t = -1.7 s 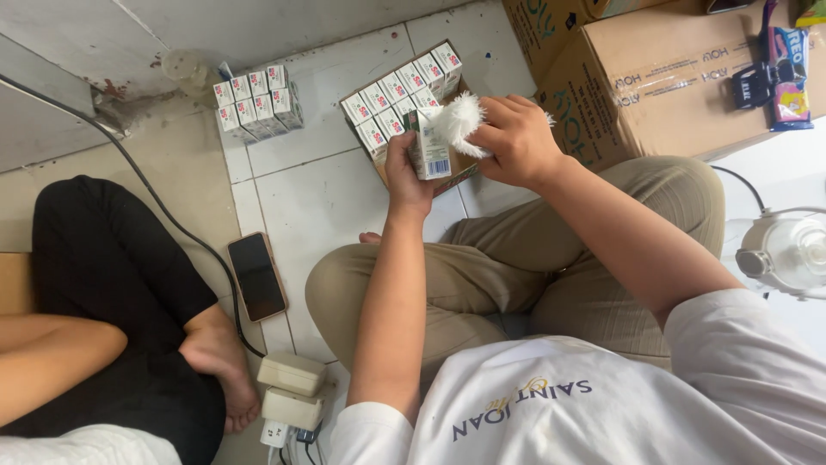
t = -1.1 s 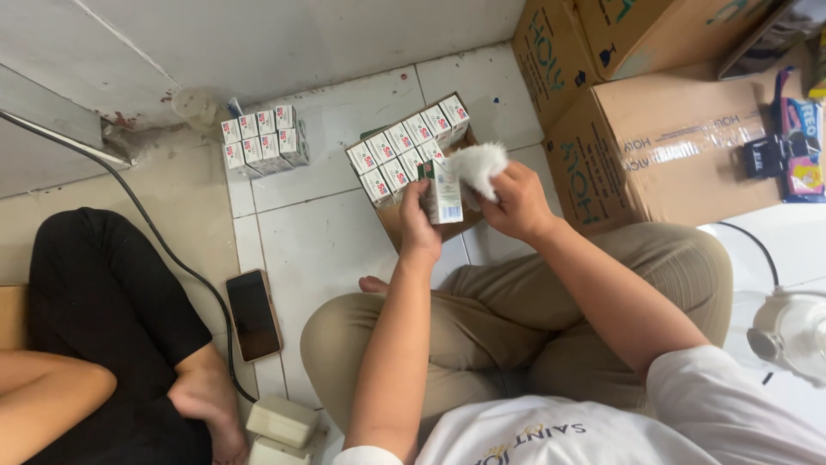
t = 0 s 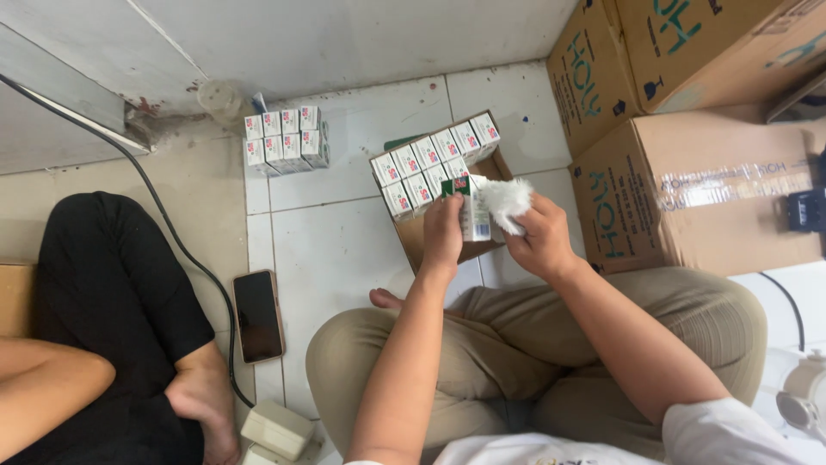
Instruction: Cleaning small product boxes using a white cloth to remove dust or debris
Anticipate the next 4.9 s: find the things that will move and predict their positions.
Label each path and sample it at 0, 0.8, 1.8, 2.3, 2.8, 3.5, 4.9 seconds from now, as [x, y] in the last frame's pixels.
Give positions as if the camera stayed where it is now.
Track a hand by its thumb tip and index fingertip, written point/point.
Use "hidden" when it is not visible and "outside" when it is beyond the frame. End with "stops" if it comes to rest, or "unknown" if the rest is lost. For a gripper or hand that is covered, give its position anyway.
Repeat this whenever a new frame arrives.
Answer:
small green and white drink carton: [469, 208] [472, 212] [477, 218] [481, 219] [465, 207] [464, 205] [490, 232]
fluffy white cloth: [506, 203] [501, 224] [512, 206] [517, 207] [497, 240] [497, 241] [539, 216]
left hand: [464, 194]/[470, 203] [459, 197]/[469, 206] [463, 197]/[477, 208] [468, 200]/[481, 213] [447, 193]/[461, 199] [445, 189]/[457, 187] [480, 206]/[490, 225]
right hand: [498, 214]/[506, 224] [507, 233]/[492, 230] [519, 215]/[505, 218] [521, 217]/[511, 219] [508, 242]/[493, 256] [505, 241]/[492, 252] [530, 208]/[527, 223]

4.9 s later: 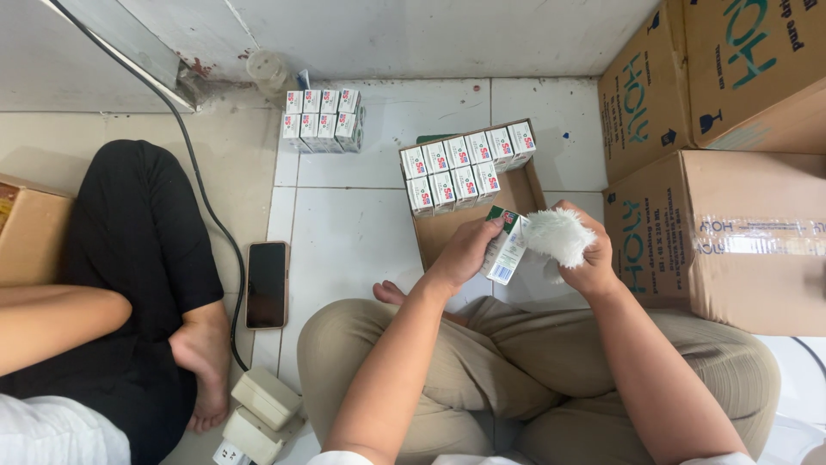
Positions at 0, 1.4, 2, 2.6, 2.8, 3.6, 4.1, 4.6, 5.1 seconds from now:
small green and white drink carton: [505, 245] [507, 237] [505, 231] [503, 231] [505, 231] [488, 220] [493, 224] [500, 234] [493, 226]
fluffy white cloth: [559, 238] [560, 230] [555, 226] [554, 228] [554, 227] [524, 264] [524, 259] [545, 243] [528, 251]
left hand: [498, 217]/[505, 239] [497, 208]/[504, 231] [498, 203]/[506, 219] [499, 207]/[507, 225] [496, 207]/[507, 224] [474, 197]/[485, 210] [480, 200]/[490, 216] [502, 210]/[508, 228] [489, 207]/[495, 222]
right hand: [550, 228]/[545, 242] [553, 228]/[546, 240] [546, 231]/[541, 240] [543, 231]/[541, 241] [543, 231]/[543, 240] [515, 269]/[508, 263] [528, 269]/[513, 268] [539, 253]/[532, 256] [529, 255]/[518, 262]

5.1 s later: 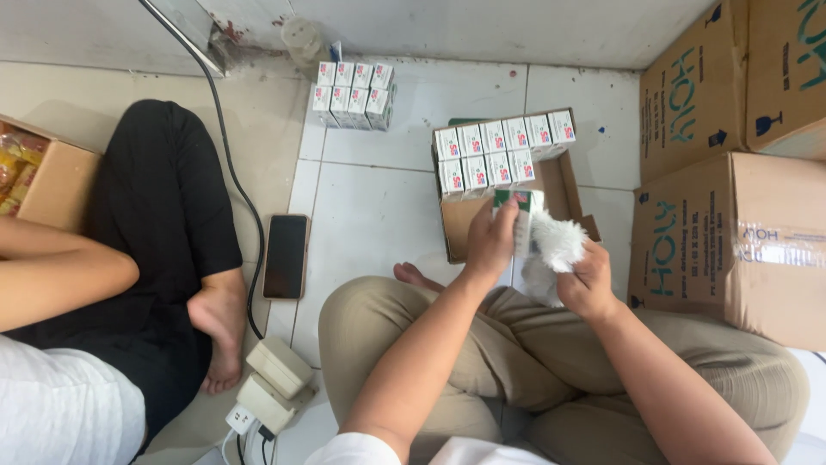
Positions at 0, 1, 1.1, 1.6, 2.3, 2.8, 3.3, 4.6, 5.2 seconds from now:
fluffy white cloth: [555, 249] [556, 244] [568, 235] [561, 242] [547, 262] [543, 260] [570, 236] [588, 219] [559, 231]
left hand: [520, 200]/[523, 216] [512, 194]/[516, 209] [522, 199]/[526, 218] [525, 200]/[525, 216] [511, 185]/[513, 196] [510, 186]/[511, 199] [529, 200]/[528, 220] [492, 187]/[507, 192] [508, 202]/[519, 211]
right hand: [556, 253]/[543, 259] [556, 247]/[541, 247] [573, 238]/[558, 240] [563, 243]/[553, 241] [549, 252]/[538, 269] [546, 251]/[538, 276] [565, 232]/[561, 247] [569, 226]/[580, 229] [581, 236]/[570, 248]

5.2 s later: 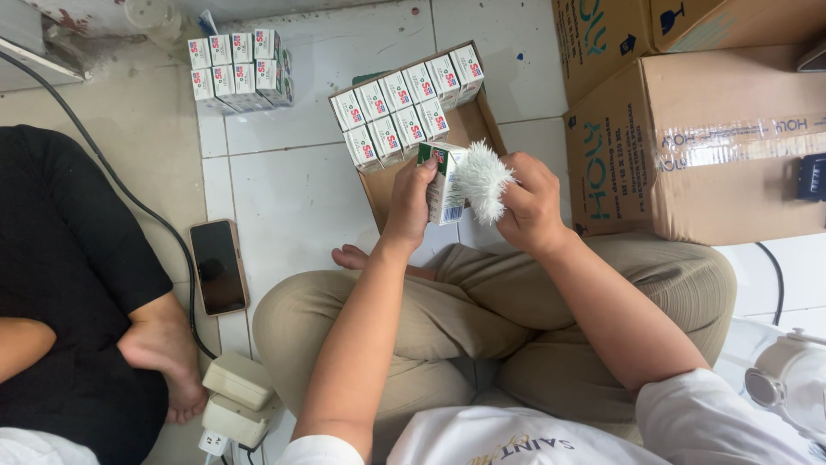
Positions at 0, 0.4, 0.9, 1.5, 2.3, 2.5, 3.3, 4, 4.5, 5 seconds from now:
small green and white drink carton: [444, 182] [447, 187] [444, 189] [428, 173] [443, 186] [446, 183] [405, 163] [447, 177] [459, 190] [447, 175]
fluffy white cloth: [483, 182] [490, 181] [483, 189] [458, 219] [484, 177] [481, 183] [467, 180] [484, 170] [511, 164] [479, 202]
left hand: [432, 162]/[447, 167] [436, 170]/[449, 176] [435, 171]/[448, 176] [411, 155]/[429, 161] [431, 165]/[445, 176] [445, 161]/[453, 171] [377, 134]/[407, 136] [437, 149]/[450, 169] [455, 166]/[464, 182] [442, 148]/[451, 162]
right hand: [506, 183]/[497, 198] [509, 175]/[510, 198] [499, 187]/[502, 213] [464, 218]/[478, 232] [498, 183]/[498, 201] [495, 197]/[501, 213] [479, 195]/[472, 207] [504, 184]/[508, 200] [513, 159]/[522, 190] [481, 190]/[489, 219]

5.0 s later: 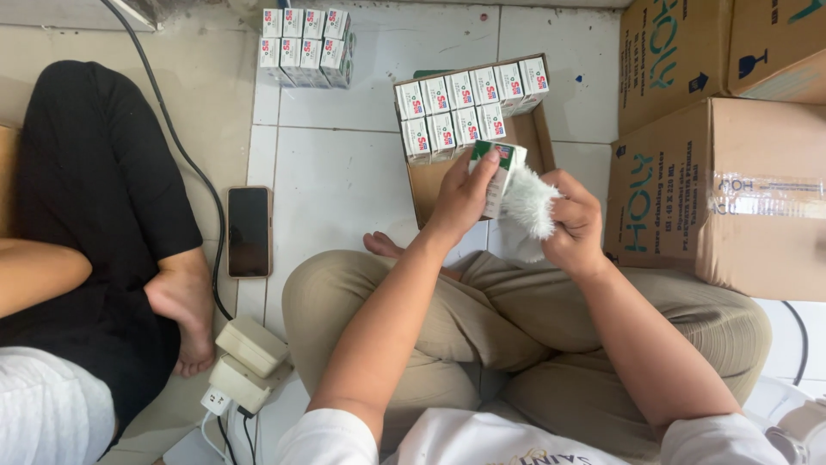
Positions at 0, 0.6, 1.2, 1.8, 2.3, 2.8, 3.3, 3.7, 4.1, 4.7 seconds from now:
small green and white drink carton: [497, 178] [487, 166] [502, 185] [513, 192] [516, 191] [499, 170] [495, 166] [502, 181] [501, 185] [490, 175]
fluffy white cloth: [528, 209] [516, 219] [539, 201] [567, 180] [568, 179] [500, 233] [523, 208] [542, 182] [561, 177] [517, 202]
left hand: [500, 150]/[502, 167] [479, 136]/[485, 141] [497, 159]/[506, 169] [510, 164]/[517, 183] [516, 165]/[520, 184] [493, 143]/[498, 158] [487, 135]/[497, 153] [503, 153]/[507, 174] [489, 154]/[500, 175] [485, 146]/[494, 165]
right hand: [533, 198]/[535, 228] [525, 213]/[530, 240] [538, 200]/[541, 224] [573, 180]/[580, 208] [576, 178]/[582, 207] [504, 239]/[520, 255] [539, 213]/[540, 235] [551, 189]/[553, 208] [578, 179]/[565, 203] [540, 212]/[536, 234]

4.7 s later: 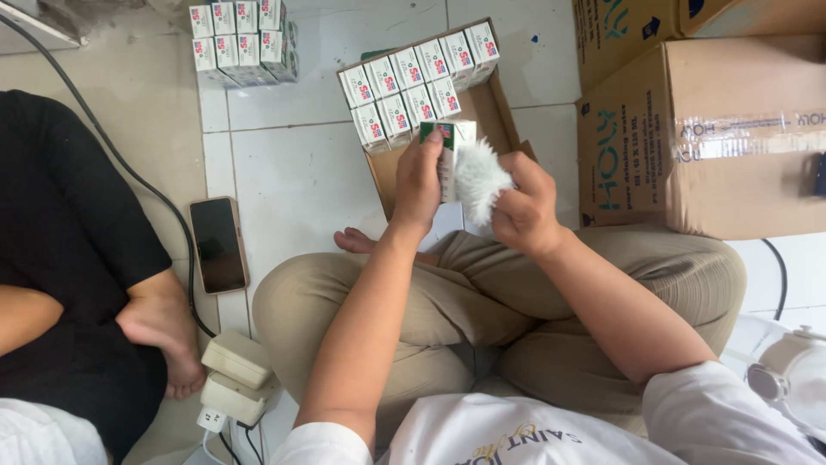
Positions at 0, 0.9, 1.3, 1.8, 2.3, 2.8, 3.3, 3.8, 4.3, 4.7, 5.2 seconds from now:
small green and white drink carton: [448, 158] [453, 163] [451, 165] [431, 157] [439, 162] [461, 175] [439, 160] [450, 167] [454, 168] [460, 177] [452, 171]
fluffy white cloth: [479, 182] [480, 188] [485, 182] [504, 179] [500, 179] [518, 170] [471, 203] [518, 160] [518, 147] [510, 152] [509, 152]
left hand: [437, 129]/[452, 146] [448, 137]/[459, 152] [450, 144]/[454, 154] [409, 129]/[429, 127] [434, 142]/[443, 132] [459, 151]/[469, 155] [425, 119]/[443, 127] [423, 120]/[457, 131] [429, 128]/[460, 141] [450, 144]/[468, 162] [433, 133]/[456, 153]
right hand: [503, 189]/[502, 212] [507, 189]/[489, 211] [498, 191]/[474, 205] [512, 178]/[508, 176] [513, 152]/[502, 141] [516, 176]/[512, 185] [502, 201]/[493, 220] [539, 177]/[528, 191] [511, 154]/[534, 190] [503, 168]/[515, 185] [518, 166]/[522, 188]

